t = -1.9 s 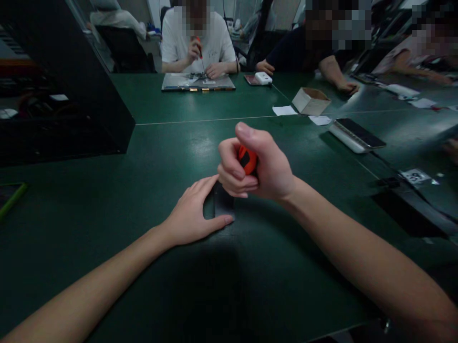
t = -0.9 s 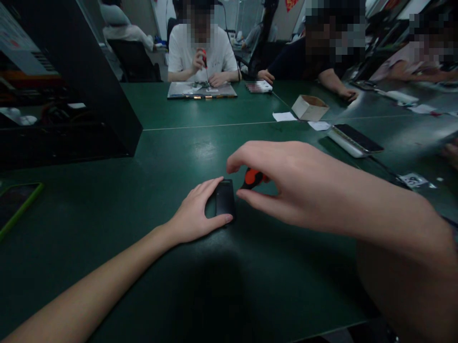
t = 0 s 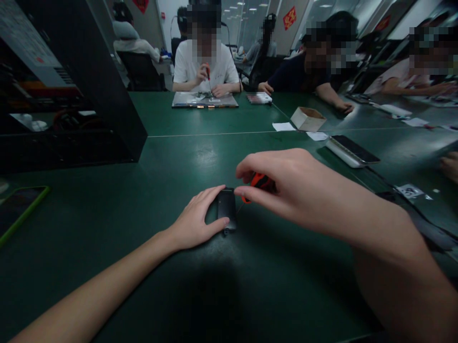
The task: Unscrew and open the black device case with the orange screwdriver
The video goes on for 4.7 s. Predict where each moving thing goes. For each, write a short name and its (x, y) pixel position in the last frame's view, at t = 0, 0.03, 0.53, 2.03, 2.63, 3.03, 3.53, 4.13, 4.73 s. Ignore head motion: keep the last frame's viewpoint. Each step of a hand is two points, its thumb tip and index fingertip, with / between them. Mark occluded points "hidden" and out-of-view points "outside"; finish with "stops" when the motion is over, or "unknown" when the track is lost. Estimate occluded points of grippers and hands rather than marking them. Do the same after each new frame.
orange and black screwdriver: (255, 185) (255, 185) (246, 175) (242, 179) (233, 189) (235, 193) (251, 200) (281, 217) (276, 216)
black device case with green circuit board: (227, 209) (227, 209) (227, 209) (227, 209) (227, 210) (226, 210) (221, 218) (223, 224) (223, 224)
left hand: (229, 219)/(227, 186) (229, 219)/(227, 186) (230, 219)/(227, 186) (229, 219)/(227, 186) (228, 218)/(225, 187) (229, 218)/(225, 190) (223, 214)/(228, 194) (226, 221)/(231, 214) (224, 217)/(230, 216)
right hand: (244, 187)/(240, 186) (244, 186)/(239, 186) (239, 179)/(232, 177) (240, 183)/(221, 178) (243, 190)/(213, 184) (239, 193)/(229, 199) (252, 203)/(254, 208) (289, 223)/(283, 231) (283, 220)/(276, 229)

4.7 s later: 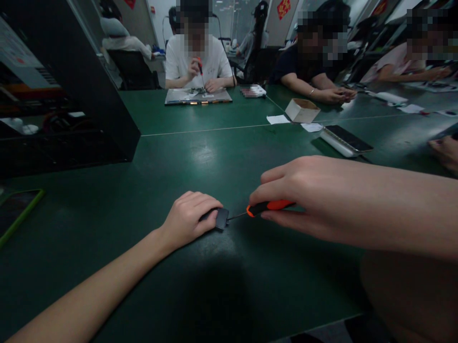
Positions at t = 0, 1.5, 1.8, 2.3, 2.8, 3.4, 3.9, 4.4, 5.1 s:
orange and black screwdriver: (263, 207) (263, 199) (267, 200) (264, 210) (265, 206) (250, 213) (250, 212) (241, 211) (236, 208)
left hand: (217, 211)/(223, 210) (230, 234)/(223, 212) (228, 233)/(225, 210) (230, 227)/(223, 206) (231, 225)/(222, 205) (229, 223)/(219, 203) (229, 223)/(219, 203) (223, 225)/(222, 200) (211, 220)/(211, 203)
right hand: (270, 210)/(263, 219) (256, 204)/(264, 204) (263, 212)/(273, 203) (258, 218)/(273, 221) (263, 211)/(268, 206) (244, 219)/(254, 220) (242, 219)/(252, 222) (237, 217)/(238, 213) (235, 212)/(234, 212)

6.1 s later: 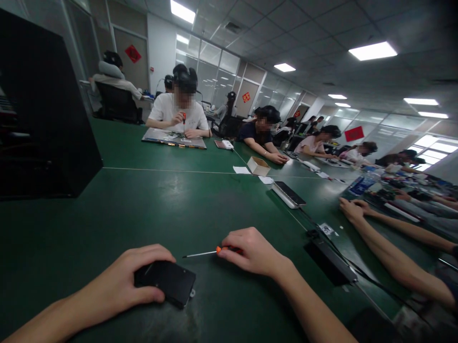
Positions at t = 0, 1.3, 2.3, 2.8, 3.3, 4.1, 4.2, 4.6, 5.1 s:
orange and black screwdriver: (220, 251) (219, 258) (216, 263) (208, 271) (201, 272) (213, 247) (211, 248) (194, 255) (206, 284)
black device case with green circuit board: (167, 282) (171, 294) (176, 296) (176, 293) (175, 291) (172, 291) (171, 293) (168, 291) (167, 289)
flat black case cover: hidden hidden hidden hidden hidden (172, 288) (171, 286) (153, 248) (161, 255)
left hand: (166, 298)/(175, 268) (171, 317)/(179, 277) (173, 324)/(184, 276) (174, 319)/(181, 274) (172, 316)/(180, 270) (173, 311)/(181, 271) (173, 303)/(180, 269) (154, 238)/(152, 249) (159, 249)/(159, 247)
right hand: (218, 255)/(222, 254) (214, 266)/(219, 264) (209, 273)/(210, 272) (203, 281)/(205, 278) (199, 277)/(196, 280) (212, 252)/(214, 251) (210, 254)/(212, 253) (198, 283)/(194, 263) (172, 315)/(166, 278)

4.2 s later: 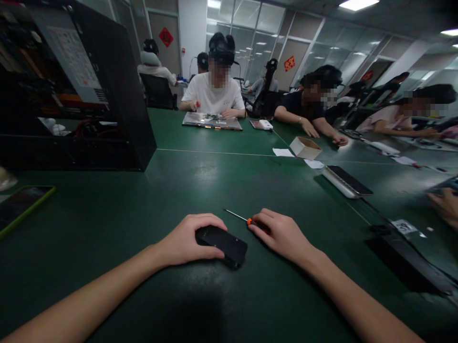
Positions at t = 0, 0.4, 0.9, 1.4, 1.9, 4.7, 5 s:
orange and black screwdriver: (250, 222) (238, 224) (212, 300) stops
black device case with green circuit board: (223, 248) (220, 246) (219, 244) (302, 187) hidden (342, 207) (343, 208)
flat black case cover: (222, 243) (203, 212) (209, 219) (208, 221) (209, 217) (216, 249) (215, 249)
left hand: (225, 255)/(227, 232) (204, 204)/(202, 213) (207, 214)/(206, 213) (206, 213)/(208, 212) (206, 210)/(211, 209) (229, 247)/(237, 252) (229, 247)/(236, 253)
right hand: (252, 226)/(253, 225) (246, 245)/(240, 229) (224, 264)/(218, 236) (302, 195)/(306, 181) unknown

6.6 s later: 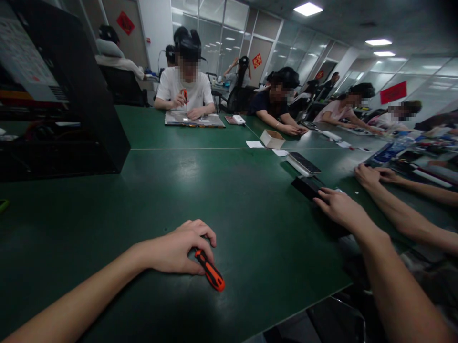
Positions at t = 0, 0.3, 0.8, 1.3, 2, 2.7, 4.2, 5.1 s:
orange and black screwdriver: (208, 268) (213, 251) (193, 202) (199, 204) (230, 174) (219, 182) (215, 184) (222, 193)
black device case: (331, 215) (330, 213) (312, 214) (203, 224) (202, 227) (202, 226) stops
left hand: (204, 277)/(212, 271) (213, 258)/(217, 252) (193, 209)/(199, 197) (191, 211)/(201, 196) (207, 235)/(210, 219) (207, 232)/(209, 217) (208, 233)/(210, 217) (208, 227)/(210, 213)
right hand: (315, 199)/(314, 196) (320, 205)/(330, 192) (308, 216)/(313, 208) (203, 233)/(201, 208) (218, 173)/(228, 174) (206, 186)/(216, 183) (205, 187)/(215, 188) (217, 198)/(201, 188)

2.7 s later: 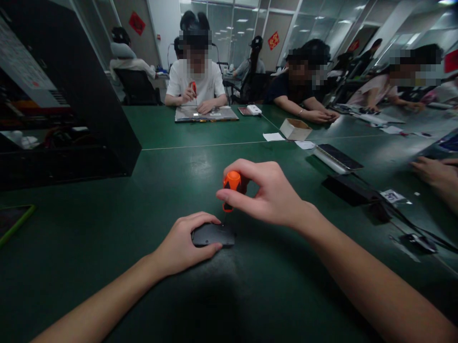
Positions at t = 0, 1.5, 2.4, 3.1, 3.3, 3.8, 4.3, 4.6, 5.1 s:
orange and black screwdriver: (230, 191) (226, 193) (236, 205) (232, 197) (228, 195) (223, 207) (224, 201) (222, 206) (226, 202)
right hand: (214, 198)/(227, 191) (213, 198)/(226, 198) (229, 210)/(208, 198) (224, 201)/(209, 191) (220, 203)/(215, 194) (213, 214)/(209, 208) (212, 208)/(207, 203) (211, 207)/(207, 202) (215, 203)/(211, 199)

